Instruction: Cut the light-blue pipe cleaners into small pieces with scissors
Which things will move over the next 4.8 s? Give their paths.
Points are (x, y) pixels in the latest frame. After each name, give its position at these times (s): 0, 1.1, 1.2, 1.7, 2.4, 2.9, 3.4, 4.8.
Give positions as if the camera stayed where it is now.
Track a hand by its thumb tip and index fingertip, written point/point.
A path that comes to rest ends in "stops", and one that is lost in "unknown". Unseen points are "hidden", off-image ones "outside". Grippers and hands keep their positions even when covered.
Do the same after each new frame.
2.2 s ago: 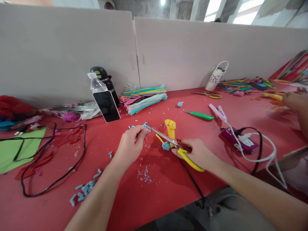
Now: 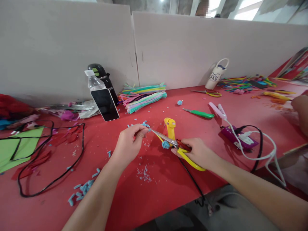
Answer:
left hand: (147, 131)/(146, 135) (145, 128)/(143, 137) (145, 128)/(143, 138) (147, 129)/(143, 139) (148, 129)/(144, 139) (146, 129)/(143, 139) (127, 136)/(119, 147) (133, 131)/(131, 135)

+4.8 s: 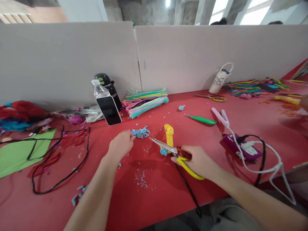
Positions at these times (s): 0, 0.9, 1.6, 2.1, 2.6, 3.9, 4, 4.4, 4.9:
large scissors with yellow and red handles: (176, 153) (179, 132) (186, 125) (158, 129) (154, 139) (160, 138) stops
yellow hot glue gun: (169, 132) (168, 120) (173, 111) (173, 115) stops
short light-blue pipe cleaner: hidden (140, 135) (137, 134) (130, 127) (127, 125) (140, 124) (141, 124) (142, 126) (140, 125)
left hand: (133, 136)/(132, 139) (136, 138)/(139, 140) (134, 135)/(137, 138) (130, 127)/(127, 137) (124, 125)/(130, 131) (142, 124)/(143, 130) stops
right hand: (175, 159)/(187, 160) (182, 136)/(184, 135) (185, 128)/(190, 129) (154, 134)/(162, 134) (153, 147)/(163, 146) (162, 140)/(172, 145) (163, 141)/(172, 146) (164, 142)/(171, 147) (159, 141)/(170, 147)

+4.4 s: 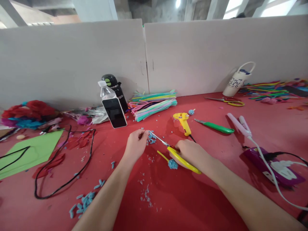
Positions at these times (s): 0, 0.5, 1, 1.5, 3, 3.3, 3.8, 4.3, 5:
large scissors with yellow and red handles: (168, 146) (167, 146) (169, 143) (169, 139) (169, 144) (168, 146) (167, 147) (170, 144) (168, 146)
short light-blue pipe cleaner: (148, 132) (146, 130) (145, 130) (140, 131) (137, 132) stops
left hand: (150, 132)/(149, 139) (148, 131)/(148, 138) (146, 131)/(147, 136) (137, 131)/(138, 141) (133, 132)/(134, 144) (135, 133)/(135, 144) (134, 133)/(135, 144) (134, 132)/(135, 144) (133, 132)/(133, 146)
right hand: (172, 151)/(180, 156) (167, 150)/(179, 157) (167, 149)/(180, 152) (167, 149)/(177, 146) (167, 151)/(180, 150) stops

